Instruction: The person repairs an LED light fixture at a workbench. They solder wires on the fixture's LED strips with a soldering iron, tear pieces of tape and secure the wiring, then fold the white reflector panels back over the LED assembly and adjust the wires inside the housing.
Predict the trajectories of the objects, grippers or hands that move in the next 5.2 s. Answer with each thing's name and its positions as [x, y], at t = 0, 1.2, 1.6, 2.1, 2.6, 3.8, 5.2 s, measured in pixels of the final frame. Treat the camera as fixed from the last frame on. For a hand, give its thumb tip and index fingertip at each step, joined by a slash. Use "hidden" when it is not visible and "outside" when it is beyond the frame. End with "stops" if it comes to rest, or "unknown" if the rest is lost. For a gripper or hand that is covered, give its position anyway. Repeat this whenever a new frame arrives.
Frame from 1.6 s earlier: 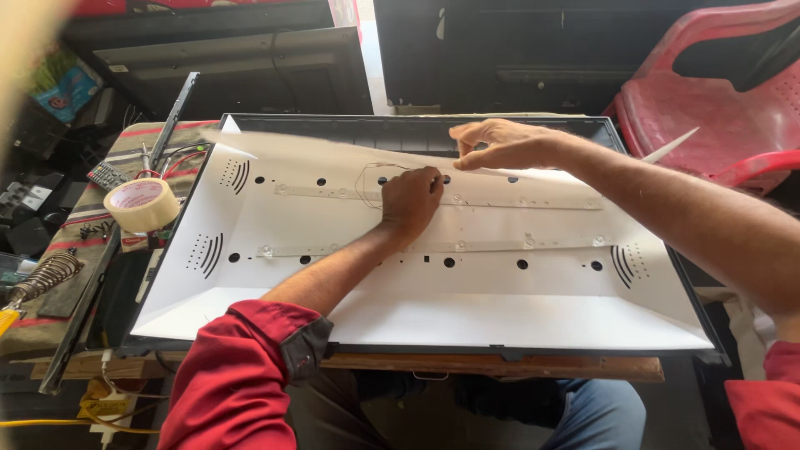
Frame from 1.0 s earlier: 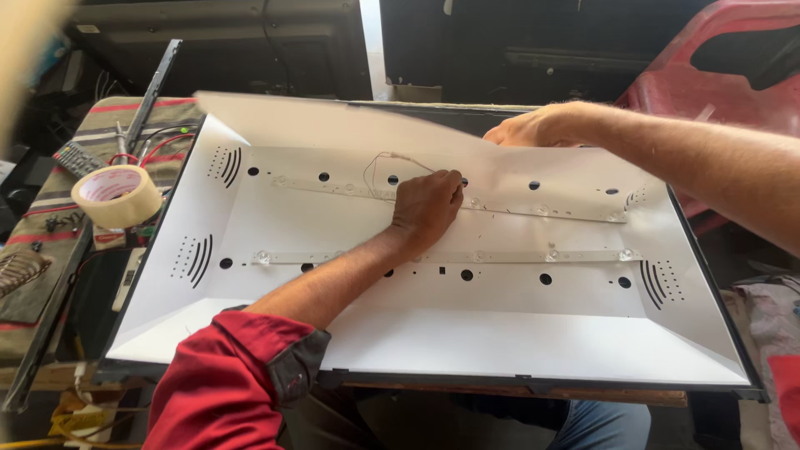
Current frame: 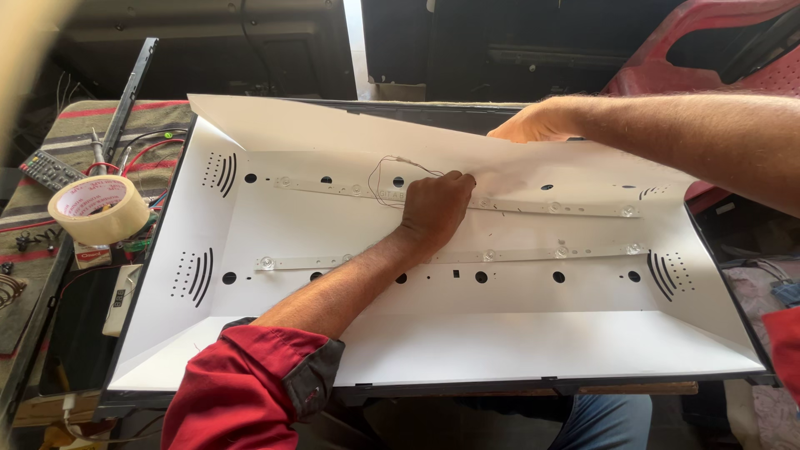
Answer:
white reflector sheet with LED strips: [450, 250] [434, 238] [441, 242] [444, 242] [445, 244] [434, 251] [444, 251]
thin red and black wire with connector: [394, 159] [428, 188] [434, 179] [448, 179] [544, 119] [496, 111] [584, 139]
left hand: [462, 192]/[463, 194] [454, 161]/[443, 128] [408, 145]/[425, 158] [405, 146]/[427, 154] [398, 163]/[420, 169] [396, 181]/[424, 191] [392, 153]/[415, 157]
right hand: [503, 174]/[494, 162] [494, 171]/[493, 169] [553, 151]/[554, 152] [637, 142]/[632, 146] [580, 102]/[577, 110] [522, 36]/[533, 41] [643, 111]/[646, 112]

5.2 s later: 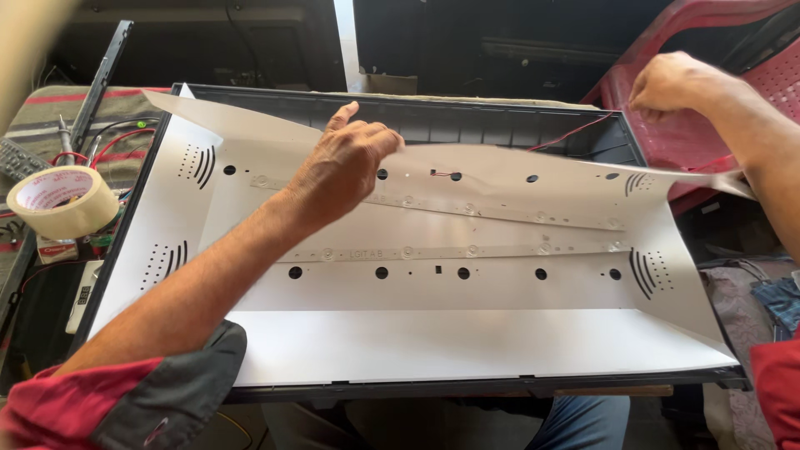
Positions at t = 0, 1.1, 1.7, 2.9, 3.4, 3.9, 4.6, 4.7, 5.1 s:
white reflector sheet with LED strips: [425, 244] [429, 250] [429, 262] [417, 263] [415, 265] [408, 265] [421, 260] stops
thin red and black wire with connector: [569, 132] hidden [447, 187] [410, 176] [410, 171] [406, 157] [400, 138] [387, 131] [401, 131]
left hand: [373, 144]/[396, 148] [405, 231]/[410, 226] [406, 268]/[406, 259] [403, 182]/[411, 151] [412, 169]/[408, 184] [403, 164]/[396, 162] [418, 158]/[430, 178] [402, 149]/[420, 167] [376, 135]/[401, 146]
right hand: [627, 106]/[631, 106] [589, 47]/[587, 38] [442, 186]/[443, 183] [420, 175]/[416, 148] [440, 172]/[422, 141] [415, 179]/[416, 180] [427, 135]/[420, 110] [420, 159]/[412, 140] [427, 163]/[420, 172]

